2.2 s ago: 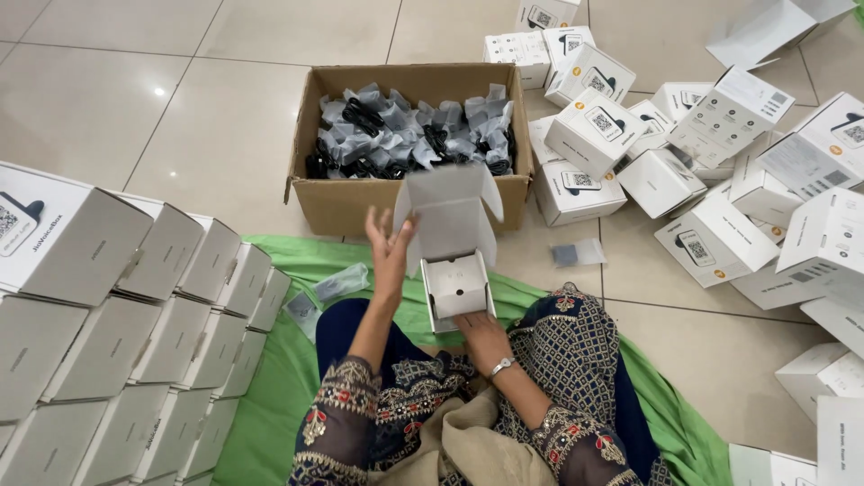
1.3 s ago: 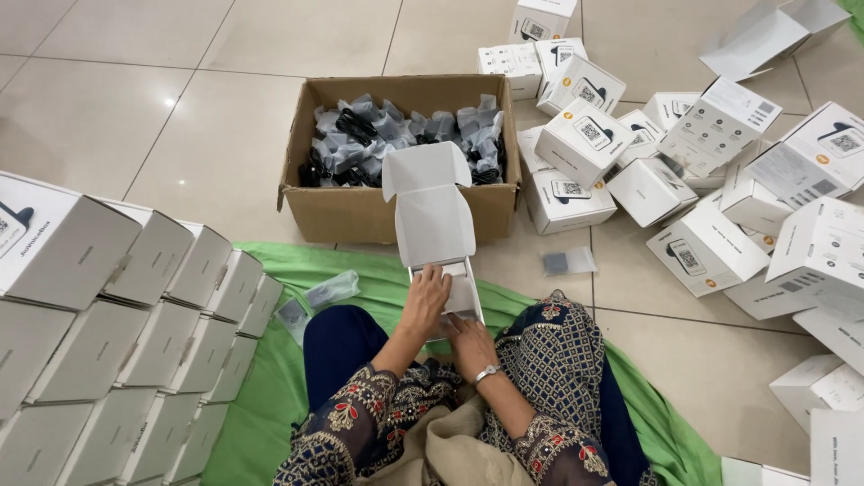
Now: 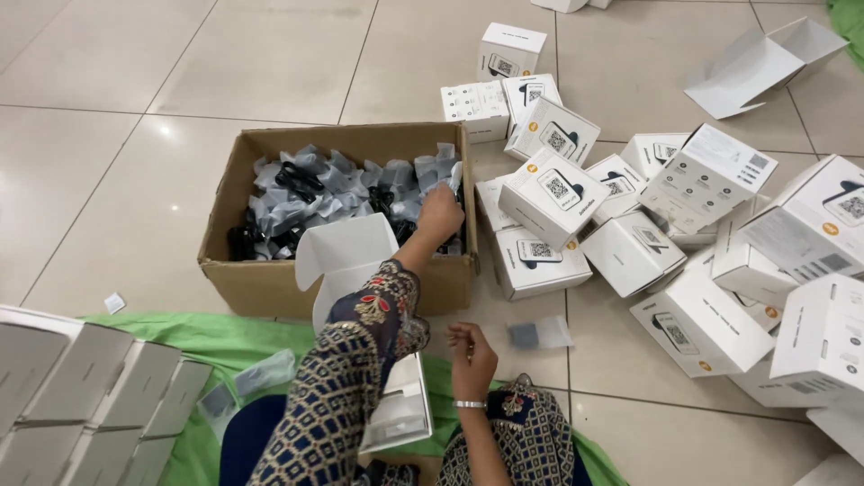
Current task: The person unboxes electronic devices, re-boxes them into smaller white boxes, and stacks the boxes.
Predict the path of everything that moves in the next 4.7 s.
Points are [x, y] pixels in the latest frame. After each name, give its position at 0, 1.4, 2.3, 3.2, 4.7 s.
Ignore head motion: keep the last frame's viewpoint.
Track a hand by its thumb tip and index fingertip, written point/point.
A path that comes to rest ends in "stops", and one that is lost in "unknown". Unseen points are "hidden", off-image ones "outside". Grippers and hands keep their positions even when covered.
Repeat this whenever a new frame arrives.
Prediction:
white product box with QR picture: [394, 398] [394, 398] [394, 411] [390, 422] [397, 400]
coiled black cable: hidden [405, 361] [391, 399] hidden hidden
dark adapter in plastic sleeve: hidden [400, 383] [350, 390] [387, 387] [396, 386]
left hand: [461, 207]/[448, 195] [402, 368]/[410, 358] [356, 412]/[347, 375] [366, 394]/[360, 372] [395, 386]/[382, 387]
right hand: [463, 332]/[453, 325] [440, 350]/[430, 327] [398, 402]/[403, 376] [405, 394]/[403, 371] [401, 412]/[397, 380]

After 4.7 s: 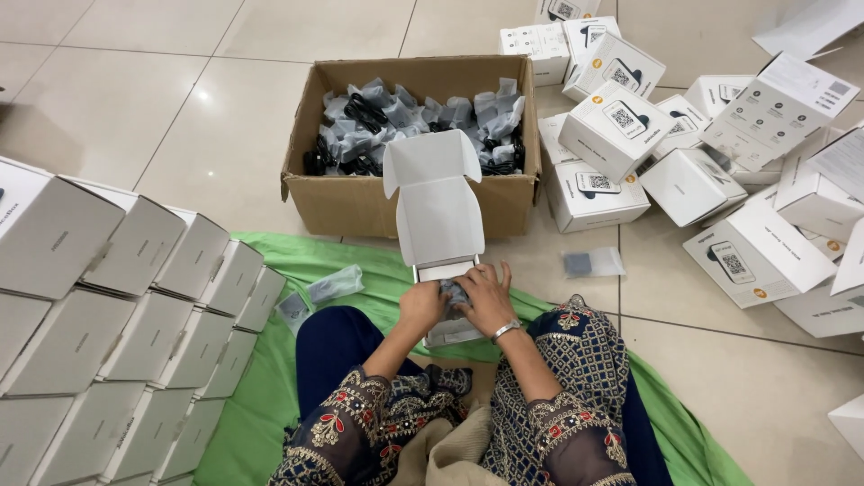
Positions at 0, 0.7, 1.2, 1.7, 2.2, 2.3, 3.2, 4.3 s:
left hand: [450, 295]/[436, 296] [428, 296]/[430, 285] [427, 294]/[430, 285] [433, 296]/[430, 288] [431, 302]/[416, 279] [431, 304]/[416, 283] [424, 274]/[404, 267] [423, 235]/[413, 221]
right hand: [458, 310]/[456, 282] [455, 300]/[456, 276] [454, 300]/[453, 284] [446, 327]/[450, 286] [441, 301]/[453, 281] [442, 304]/[450, 281] [454, 326]/[465, 242] [466, 292]/[452, 254]

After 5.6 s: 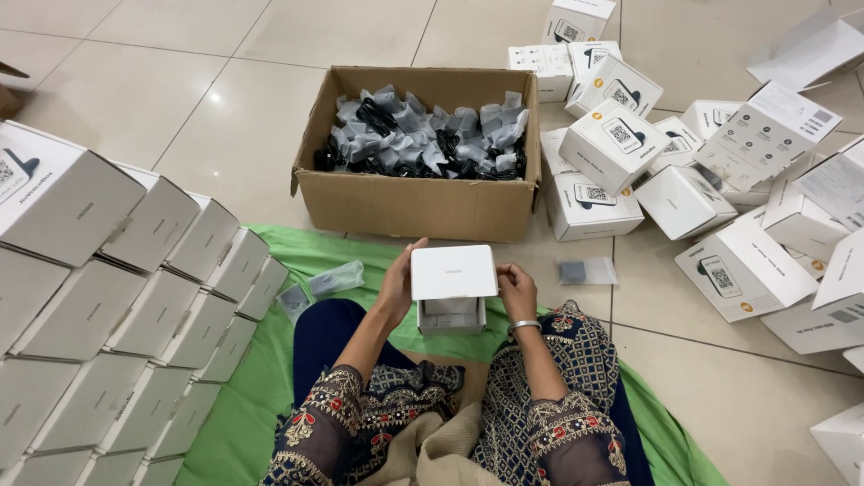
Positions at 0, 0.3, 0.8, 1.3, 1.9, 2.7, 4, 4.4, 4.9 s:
white product box with QR picture: [452, 288] [453, 299] [449, 303] [447, 256] [446, 261] [420, 253] outside hidden hidden
left hand: [411, 246]/[426, 240] [423, 271]/[415, 256] [414, 295]/[421, 300] [400, 249]/[414, 251] [400, 251]/[400, 263] [419, 308]/[388, 252] outside [458, 258]/[456, 226] [807, 421]/[835, 382]
right hand: [501, 274]/[494, 271] [501, 264]/[495, 269] [478, 280]/[483, 295] [497, 263]/[485, 245] [494, 264]/[485, 252] [440, 298]/[470, 238] outside [512, 282]/[527, 243] [855, 457]/outside

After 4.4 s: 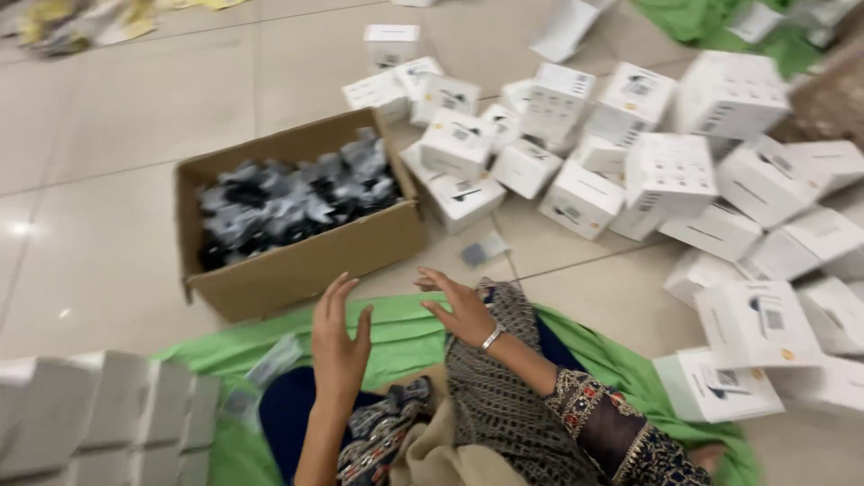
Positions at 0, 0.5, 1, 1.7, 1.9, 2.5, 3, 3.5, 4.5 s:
white product box with QR picture: [759, 325] [759, 325] [569, 275] [394, 332] [402, 331] [401, 317] [407, 334] [398, 345] [405, 335]
left hand: [367, 308]/[352, 281] [652, 312]/[656, 277] [527, 280]/[509, 261] [369, 339]/[362, 341] [363, 351]/[332, 357] [399, 347]/[407, 340] [417, 351]/[423, 346] [331, 251]/[307, 227] [401, 347]/[399, 332]
right hand: [422, 304]/[421, 266] [695, 317]/[805, 288] [554, 328]/[617, 260] [423, 344]/[425, 328] [428, 333]/[440, 302] [448, 323]/[452, 312] [413, 390]/[409, 356] [432, 380]/[402, 362] [413, 380]/[412, 374]

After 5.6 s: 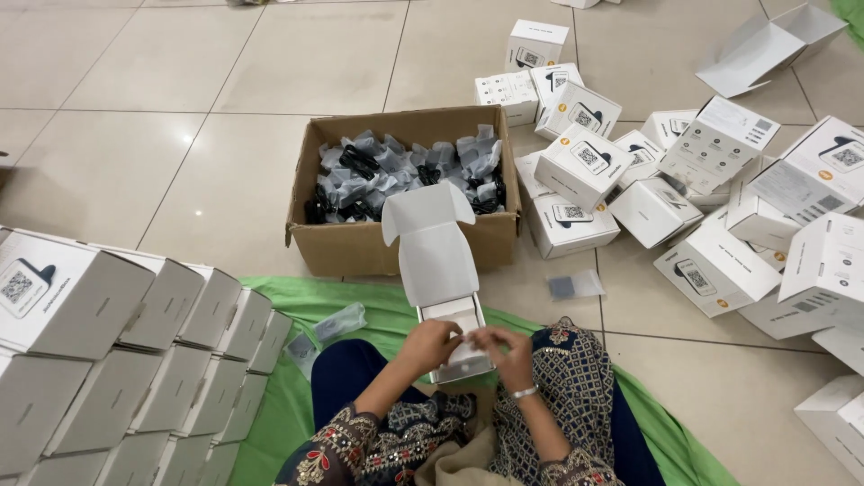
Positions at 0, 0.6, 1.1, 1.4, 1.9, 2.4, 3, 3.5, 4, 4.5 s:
coiled black cable: hidden hidden hidden [488, 193] [495, 274] [450, 324] [457, 341] hidden hidden hidden
dark adapter in plastic sleeve: hidden hidden hidden hidden [499, 262] [483, 314] [472, 310] [448, 325] [451, 341] [452, 341]
left hand: [466, 340]/[460, 337] [479, 197]/[480, 196] [480, 229]/[483, 214] [484, 190]/[497, 181] [494, 270]/[493, 251] [445, 318]/[435, 303] [450, 336]/[450, 321] [445, 322]/[438, 308] [447, 331]/[432, 320] [431, 349]/[433, 329]
right hand: [479, 332]/[474, 331] [475, 279]/[473, 276] [477, 280]/[477, 278] [477, 277]/[476, 275] [535, 262]/[511, 255] [494, 306]/[488, 296] [483, 322]/[480, 299] [449, 341]/[451, 305] [454, 361]/[450, 324] [459, 352]/[453, 323]

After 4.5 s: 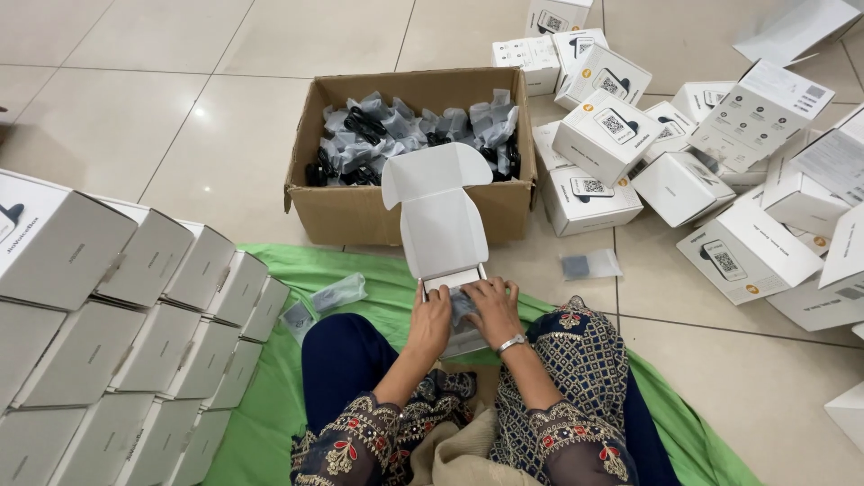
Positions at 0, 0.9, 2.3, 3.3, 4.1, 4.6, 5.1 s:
white product box with QR picture: [459, 316] [457, 314] [454, 311] [450, 300] [454, 300] [460, 282] [454, 294]
left hand: [438, 313]/[441, 293] [440, 318]/[444, 294] [437, 306]/[430, 291] [435, 278]/[414, 259] [432, 267]/[422, 265] [456, 299]/[429, 243] [433, 327]/[408, 267]
right hand: [467, 318]/[463, 287] [464, 315]/[461, 285] [452, 316]/[456, 296] [465, 313]/[474, 251] [464, 313]/[464, 268] [470, 303]/[476, 275] [481, 321]/[470, 302]

